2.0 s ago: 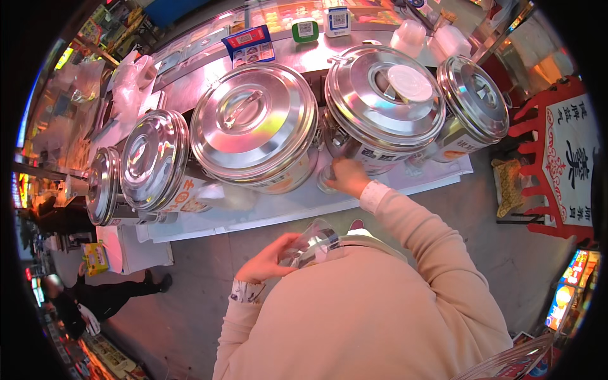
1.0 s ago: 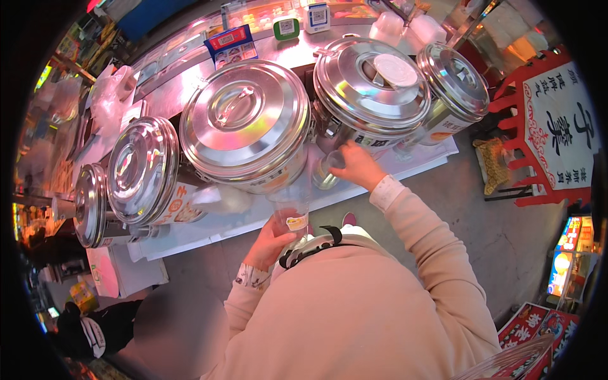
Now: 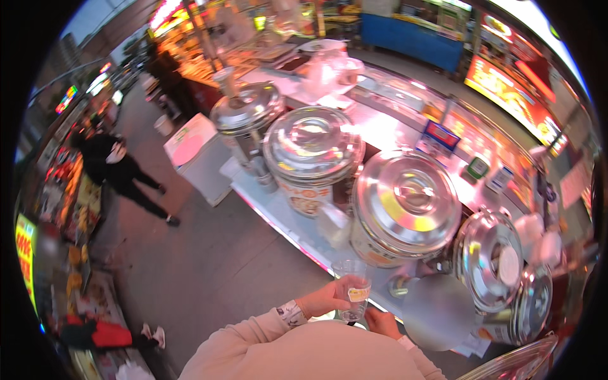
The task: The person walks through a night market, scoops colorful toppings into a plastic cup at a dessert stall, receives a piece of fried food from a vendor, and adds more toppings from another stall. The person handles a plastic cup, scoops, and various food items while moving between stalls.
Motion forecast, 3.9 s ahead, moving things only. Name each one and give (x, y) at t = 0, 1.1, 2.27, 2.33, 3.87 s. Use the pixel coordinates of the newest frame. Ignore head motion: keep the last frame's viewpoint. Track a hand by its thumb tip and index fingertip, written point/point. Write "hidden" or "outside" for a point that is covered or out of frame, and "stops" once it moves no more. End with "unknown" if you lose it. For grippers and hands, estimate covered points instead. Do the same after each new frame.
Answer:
clear plastic cup: (351, 290) (140, 220) (118, 142) (120, 138) (185, 73)
left hand: (350, 309)/(364, 284) (130, 227)/(148, 219) (114, 143)/(121, 144) (116, 138)/(123, 138) (185, 73)/(187, 73)
right hand: (365, 317)/(365, 313) (179, 239)/(181, 239) (144, 153)/(146, 155) (147, 149)/(149, 151) (228, 60)/(232, 59)

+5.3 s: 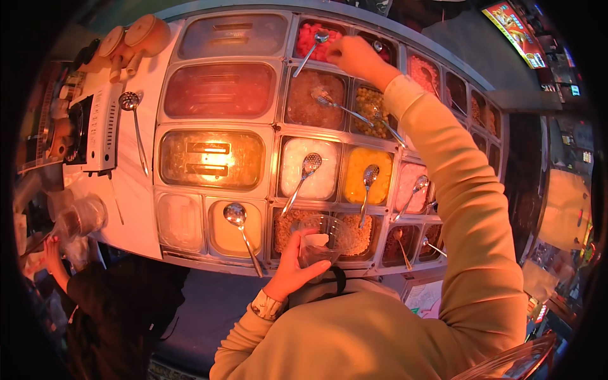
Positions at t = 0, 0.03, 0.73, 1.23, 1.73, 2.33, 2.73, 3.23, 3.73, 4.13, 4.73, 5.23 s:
clear plastic cup: (320, 242) (320, 242) (318, 246) (318, 246) (320, 250) (391, 280) (440, 314) (441, 320) (382, 298) (307, 268) (287, 229) (278, 198)
metal spoon with bluish handle: (342, 108) (342, 108) (342, 108) (342, 108) (342, 108) (342, 108) (342, 108) (342, 108) (342, 108) (342, 108) (340, 85) (325, 114)
left hand: (328, 266)/(318, 230) (328, 265)/(317, 230) (327, 268)/(314, 234) (327, 270)/(313, 235) (326, 273)/(316, 237) (390, 298)/(390, 261) (440, 328)/(441, 299) (440, 334)/(444, 305) (386, 318)/(379, 276) (315, 291)/(300, 248) (293, 253)/(282, 207) (292, 219)/(272, 181)
right hand: (328, 52)/(330, 49) (331, 62)/(333, 60) (335, 90)/(330, 89) (334, 90)/(329, 88) (337, 101)/(332, 100) (391, 298)/(391, 299) (368, 359)/(370, 358) (390, 327)/(392, 326) (423, 269)/(423, 269) (351, 116)/(362, 111) (351, 100)/(353, 101) (326, 114)/(322, 121)

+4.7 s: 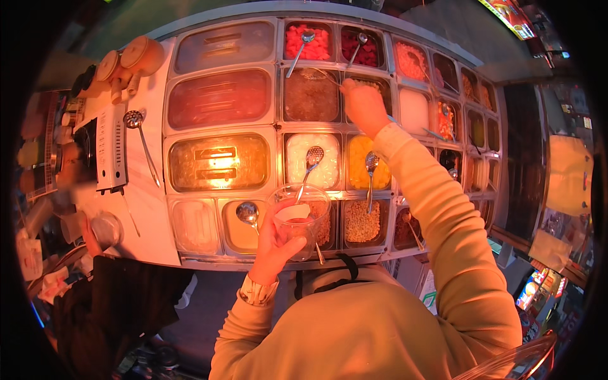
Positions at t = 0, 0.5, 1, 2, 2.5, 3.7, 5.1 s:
clear plastic cup: (298, 218) (287, 191) (262, 127) (273, 90) (278, 97) (261, 100) (300, 83)
metal spoon with bluish handle: (333, 80) (322, 109) (320, 105) (318, 88) (306, 100) (330, 77) (340, 70)
left hand: (305, 240)/(291, 199) (301, 209)/(279, 176) (278, 138)/(249, 112) (284, 105)/(255, 82) (291, 110)/(260, 88) (280, 111)/(245, 95) (313, 100)/(277, 73)
right hand: (345, 93)/(347, 93) (323, 109)/(320, 116) (328, 109)/(325, 113) (335, 108)/(334, 99) (331, 130)/(324, 108) (349, 97)/(350, 96) (367, 108)/(364, 90)

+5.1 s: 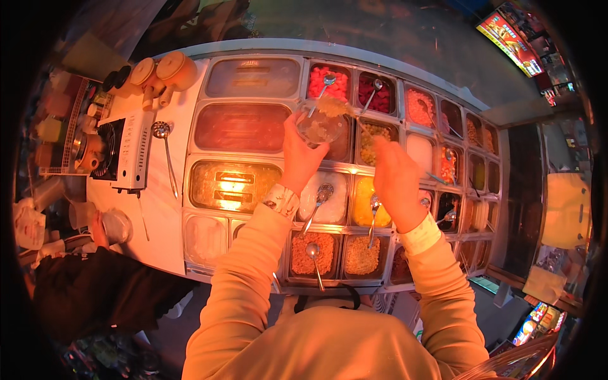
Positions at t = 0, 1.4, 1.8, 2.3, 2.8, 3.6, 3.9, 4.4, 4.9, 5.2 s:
clear plastic cup: (319, 123) (285, 135) (274, 165) (364, 210) (431, 227) (446, 185) (460, 179) (448, 249) (400, 320) (308, 352)
metal spoon with bluish handle: (355, 119) (346, 124) (336, 150) (338, 149) (338, 149) (338, 149) (338, 149) hidden hidden hidden
perforated steel topping spoon: (449, 161) (449, 161) (449, 161) (448, 168) (446, 170) (478, 171) (489, 188) hidden hidden hidden
left hand: (329, 140)/(299, 112) (305, 143)/(269, 129) (298, 173)/(260, 157) (387, 225)/(355, 198) (436, 238)/(425, 212) (451, 196)/(440, 170) (461, 189)/(457, 164) (455, 262)/(444, 230) (405, 332)/(391, 313) (325, 377)/(296, 371)
right hand: (376, 153)/(374, 137) (361, 159)/(360, 149) (348, 161)/(349, 157) (450, 173)/(454, 177) (440, 176)/(443, 176) (485, 182)/(481, 184) (494, 200)/(493, 197) (454, 169)/(456, 164) (442, 235)/(444, 235) (318, 337)/(323, 331)

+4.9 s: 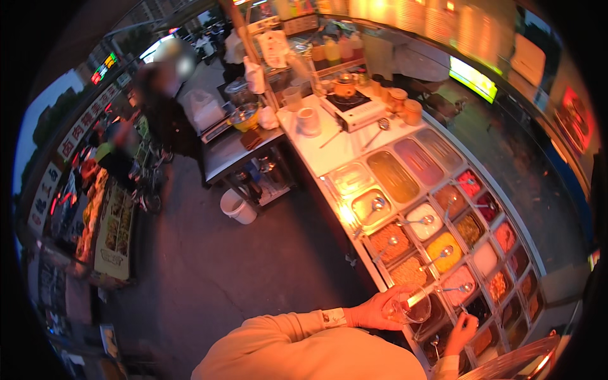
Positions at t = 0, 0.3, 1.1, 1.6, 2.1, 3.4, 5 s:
clear plastic cup: (409, 306) (315, 281) (178, 216) (162, 187) (156, 161) (175, 99) (231, 60)
folded brown cloth: (251, 140) (251, 140) (247, 137) (235, 132) (188, 119) hidden hidden
left hand: (396, 329)/(411, 291) (300, 303)/(302, 268) (181, 217)/(175, 215) (164, 190)/(160, 186) (156, 164)/(157, 159) (174, 102)/(177, 97) (226, 62)/(233, 60)
right hand: (464, 315)/(464, 319) (326, 290)/(332, 293) (263, 148)/(267, 148) (272, 152)/(275, 148) (219, 198)/(225, 200) (206, 127)/(209, 129) (237, 61)/(239, 61)

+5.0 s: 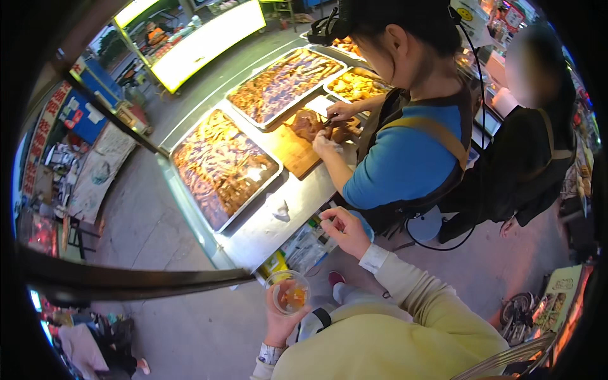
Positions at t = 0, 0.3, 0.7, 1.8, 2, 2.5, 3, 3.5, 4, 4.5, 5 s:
clear plastic cup: (288, 294) (290, 256) (264, 229) (259, 237) (259, 237) (263, 237) (262, 232) (266, 231) (268, 232) (267, 234) (264, 236)
left hand: (311, 310)/(286, 283) (308, 272)/(291, 249) (280, 231)/(260, 223) (278, 239)/(263, 234) (277, 240)/(264, 233) (279, 240)/(266, 233) (277, 236)/(266, 230) (280, 237)/(266, 229) stops
right hand: (324, 228)/(325, 220) (333, 217)/(334, 210) (314, 229)/(315, 226) (295, 209)/(297, 204) (291, 206)/(292, 203) (289, 216)/(294, 214) (290, 217)/(293, 220) (292, 215)/(295, 215) (291, 213)/(294, 215) (288, 215)/(291, 212) (288, 219)/(292, 219)

